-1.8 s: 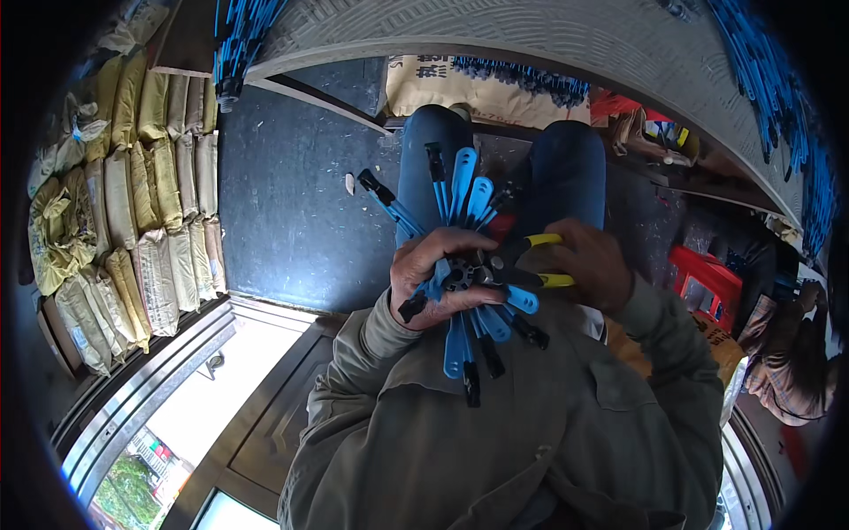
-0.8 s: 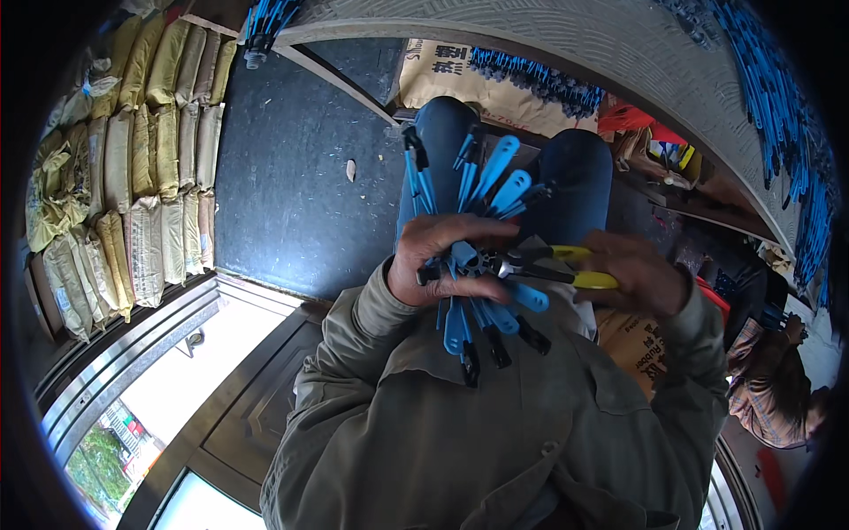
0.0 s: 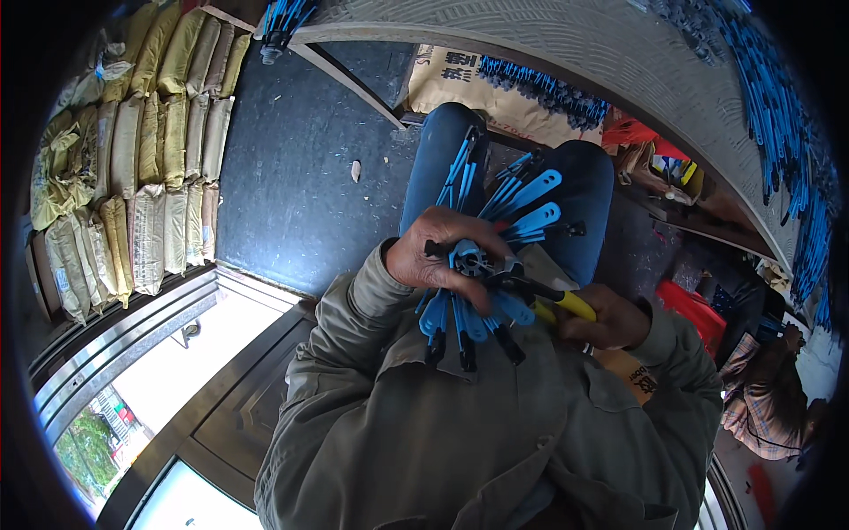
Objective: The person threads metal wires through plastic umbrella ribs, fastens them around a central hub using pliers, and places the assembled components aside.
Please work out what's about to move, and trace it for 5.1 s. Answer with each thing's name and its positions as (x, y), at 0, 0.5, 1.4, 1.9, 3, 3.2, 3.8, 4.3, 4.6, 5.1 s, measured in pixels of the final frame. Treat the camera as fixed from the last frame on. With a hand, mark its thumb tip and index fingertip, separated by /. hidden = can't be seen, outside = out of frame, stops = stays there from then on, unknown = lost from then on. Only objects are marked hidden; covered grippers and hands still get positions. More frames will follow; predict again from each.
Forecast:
yellow-handled pliers: (541, 297) (574, 291) (663, 109) (671, 76) (678, 73) stops
assembled blue umbrella frame with hub: (475, 254) (485, 270) (220, 19) outside outside outside outside stops
bunch of blue umbrella ribs: hidden hidden hidden hidden hidden hidden hidden (763, 98) (772, 78) (651, 59)
left hand: (475, 321)/(502, 262) (473, 338)/(512, 270) (189, 1)/outside outside outside outside (318, 46)/outside (500, 86)/(520, 73) (647, 95)/(646, 72) (648, 12)/outside
right hand: (561, 334)/(568, 336) (616, 329)/(605, 295) (661, 138)/(682, 100) (683, 103)/(697, 67) outside outside outside (759, 88)/(765, 92) (774, 123)/(769, 114) (685, 199)/(705, 175)

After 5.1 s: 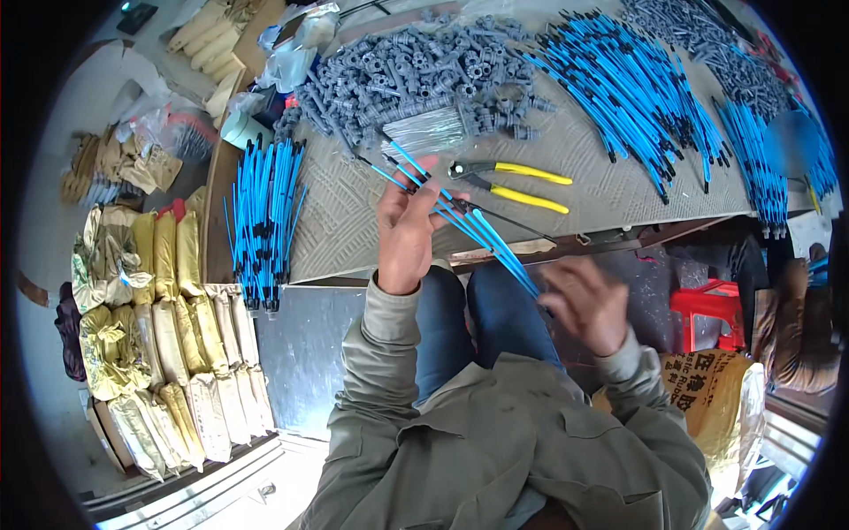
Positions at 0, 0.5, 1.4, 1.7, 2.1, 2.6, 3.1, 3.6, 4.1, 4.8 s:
bunch of blue umbrella ribs: (458, 219) (441, 294) (457, 296) (374, 284) (427, 253) (424, 303) (434, 320) (364, 317) (417, 283) (420, 295)
left hand: (432, 186)/(430, 163) (415, 249)/(425, 232) (448, 270)/(477, 279) (331, 254)/(366, 232) (381, 230)/(412, 203) (379, 267)/(384, 258) (416, 293)/(440, 287) (358, 297)/(376, 271) (412, 255)/(412, 238) (406, 270)/(411, 251)
right hand: (544, 297)/(548, 269) (452, 297)/(451, 293) (589, 83)/(593, 79) (594, 158)/(592, 151) (501, 292)/(505, 280) (599, 93)/(612, 85) (567, 72)/(580, 72) (513, 186)/(535, 183) (443, 284)/(455, 270) (593, 108)/(600, 111)

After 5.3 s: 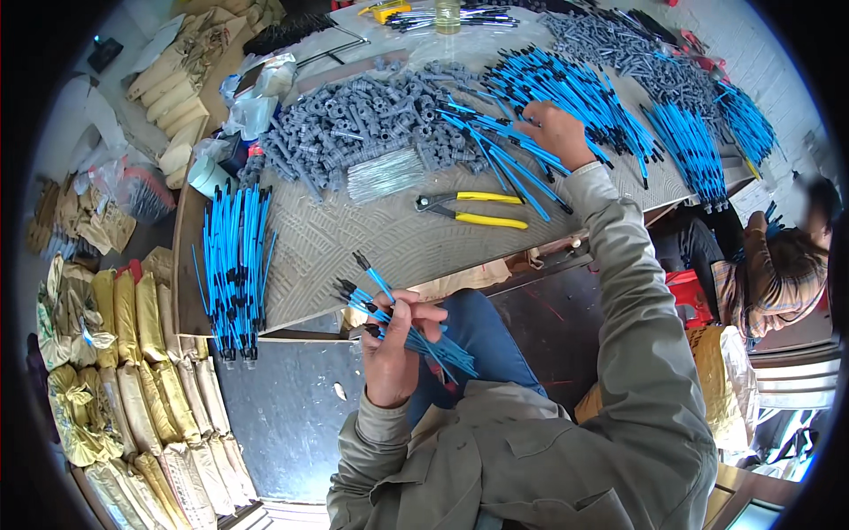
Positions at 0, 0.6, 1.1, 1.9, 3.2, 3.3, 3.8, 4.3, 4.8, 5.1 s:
bunch of blue umbrella ribs: (409, 331) (386, 313) (385, 307) (334, 322) (377, 321) (381, 319) (395, 306) (369, 319) (373, 322) (368, 296)
left hand: (400, 306)/(416, 293) (381, 291)/(400, 274) (365, 283)/(371, 268) (300, 299)/(318, 280) (363, 304)/(375, 282) (366, 299)/(378, 277) (386, 286)/(387, 278) (349, 293)/(344, 274) (356, 303)/(359, 278) (349, 269)/(353, 247)
right hand: (521, 120)/(530, 117) (561, 134)/(568, 137) (481, 236)/(489, 218) (530, 244)/(526, 240) (608, 228)/(602, 224) (603, 249)/(596, 245) (483, 282)/(477, 271) (534, 130)/(541, 131) (503, 99)/(506, 106) (471, 262)/(476, 255)

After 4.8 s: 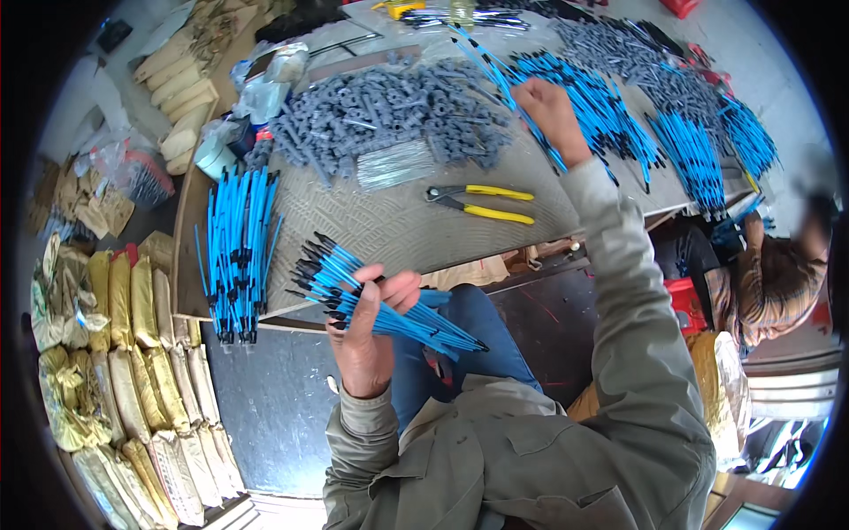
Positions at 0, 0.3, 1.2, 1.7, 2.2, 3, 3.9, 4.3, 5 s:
bunch of blue umbrella ribs: (382, 305) (378, 278) (385, 296) (434, 315) (452, 341) (344, 365) (394, 265) stops
thin metal wire: hidden hidden hidden hidden hidden hidden hidden (384, 156) (409, 251)
left hand: (367, 283)/(370, 260) (361, 250)/(364, 229) (402, 291)/(388, 264) (465, 328)/(463, 306) (480, 351)/(483, 337) (407, 387)/(433, 322) (417, 295)/(424, 269) (401, 275)/(416, 252) (405, 289)/(407, 257)
right hand: (517, 97)/(519, 104) (480, 251)/(486, 244) (469, 288)/(461, 280) (451, 326)/(452, 307) (479, 350)/(442, 311) (470, 392)/(413, 357) (395, 156)/(399, 156) (395, 144)/(398, 144) (440, 254)/(423, 241)

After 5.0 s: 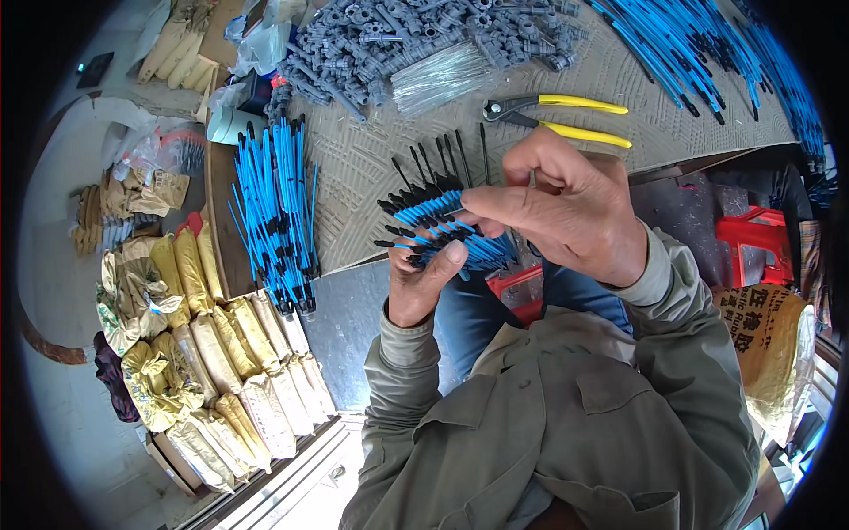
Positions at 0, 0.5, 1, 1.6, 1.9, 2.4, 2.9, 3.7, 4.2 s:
thin metal wire: (462, 211) (455, 216) (446, 219) (441, 213) (436, 219) (434, 228) (431, 229) (423, 230) (431, 237)
left hand: (463, 256)/(463, 212) (456, 248)/(447, 221) (454, 245)/(445, 223) (460, 245)/(469, 213) (455, 248)/(468, 221) (426, 244)/(433, 208) (439, 254)/(441, 208) (385, 245)/(470, 212) (369, 240)/(458, 213)
right hand: (507, 208)/(479, 198) (499, 220)/(465, 205) (483, 220)/(457, 202) (494, 210)/(460, 202) (494, 207)/(461, 200) (483, 227)/(452, 214) (478, 223)/(448, 208) (481, 204)/(442, 205) (482, 212)/(455, 212)

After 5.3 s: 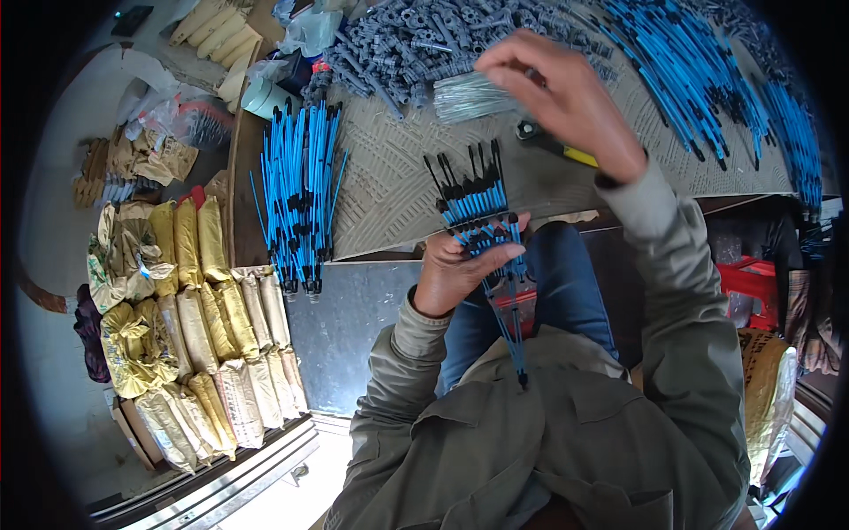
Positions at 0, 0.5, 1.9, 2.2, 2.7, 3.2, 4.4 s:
bunch of blue umbrella ribs: (483, 228) (468, 222) (467, 220) (465, 224) (464, 222) (464, 227) (463, 241)
thin metal wire: (471, 223) (439, 215) (433, 216) (432, 222) (433, 222) (432, 230) (440, 252)
thin metal wire: hidden (469, 81) (486, 169) (481, 182) (479, 174) (465, 181) (444, 197)
left hand: (512, 254)/(515, 230) (499, 240)/(503, 223) (496, 241)/(492, 212) (494, 246)/(491, 218) (495, 246)/(488, 206) (497, 251)/(496, 221) (500, 265)/(498, 247)
right hand: (496, 94)/(482, 84) (483, 73)/(484, 70) (497, 182)/(476, 169) (503, 189)/(481, 183) (494, 182)/(486, 172) (480, 182)/(475, 171) (462, 203)/(450, 187)

